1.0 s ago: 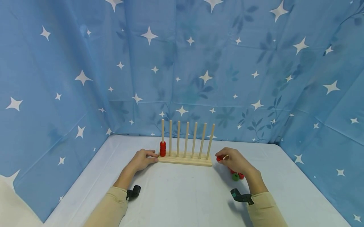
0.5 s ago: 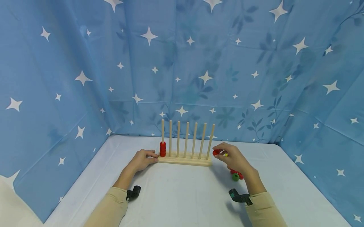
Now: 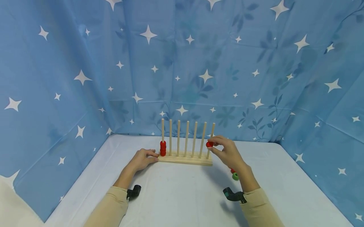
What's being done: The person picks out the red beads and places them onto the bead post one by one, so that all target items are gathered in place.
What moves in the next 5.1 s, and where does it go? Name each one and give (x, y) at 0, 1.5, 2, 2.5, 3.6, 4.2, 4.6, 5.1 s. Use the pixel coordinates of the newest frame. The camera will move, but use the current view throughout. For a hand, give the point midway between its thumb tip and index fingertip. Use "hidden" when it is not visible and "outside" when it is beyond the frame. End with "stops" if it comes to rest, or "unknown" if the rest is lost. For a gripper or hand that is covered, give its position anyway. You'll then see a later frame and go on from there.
red wooden bead: (210, 144) (187, 126) (182, 123) (177, 118) (167, 118) (164, 119) (163, 118) (163, 140)
right hand: (211, 146) (188, 127) (183, 123) (178, 119) (168, 118) stops

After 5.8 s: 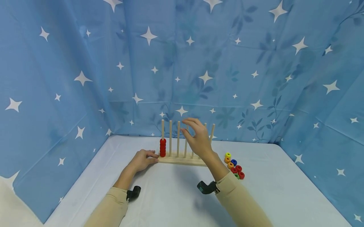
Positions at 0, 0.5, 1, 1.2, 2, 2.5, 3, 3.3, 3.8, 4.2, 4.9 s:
red wooden bead: (238, 168) (238, 168) (238, 168) (238, 168) (240, 169) (243, 164) (237, 149) (230, 138) (208, 127) (184, 120) (166, 118)
right hand: (184, 126) (207, 134) (224, 141) (231, 149) (242, 167) (244, 165) (239, 150) (232, 139) (208, 127) (186, 121) (167, 118)

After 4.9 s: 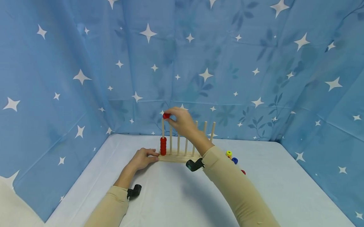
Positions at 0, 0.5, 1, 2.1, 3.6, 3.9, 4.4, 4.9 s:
red wooden bead: (166, 116) (163, 118) (163, 136) stops
right hand: (167, 117) (164, 118) (164, 119) (180, 120) (214, 140) (219, 142) (228, 148) (235, 162)

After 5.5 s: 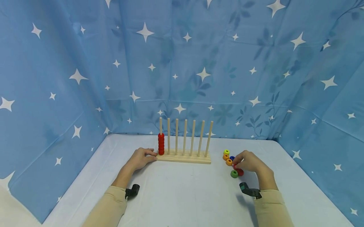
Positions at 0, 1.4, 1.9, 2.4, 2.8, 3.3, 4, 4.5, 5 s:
red wooden bead: (235, 166) (226, 141) (204, 132) (182, 120) (168, 116) (161, 122) (161, 132) stops
right hand: (238, 167) (226, 142) (205, 133) (183, 121) (169, 117) (163, 118) (175, 118) (203, 128) (223, 134)

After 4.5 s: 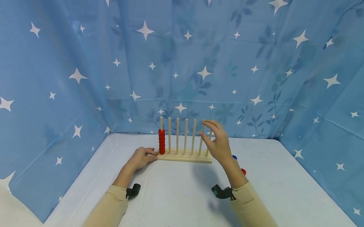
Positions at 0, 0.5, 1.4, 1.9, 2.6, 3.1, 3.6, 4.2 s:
red wooden bead: (243, 172) (243, 172) (243, 172) (241, 171) (231, 147) (207, 130) (177, 116) hidden
right hand: (203, 128) (224, 133) (242, 165) (244, 173) (232, 149) (208, 131) (178, 117) unknown

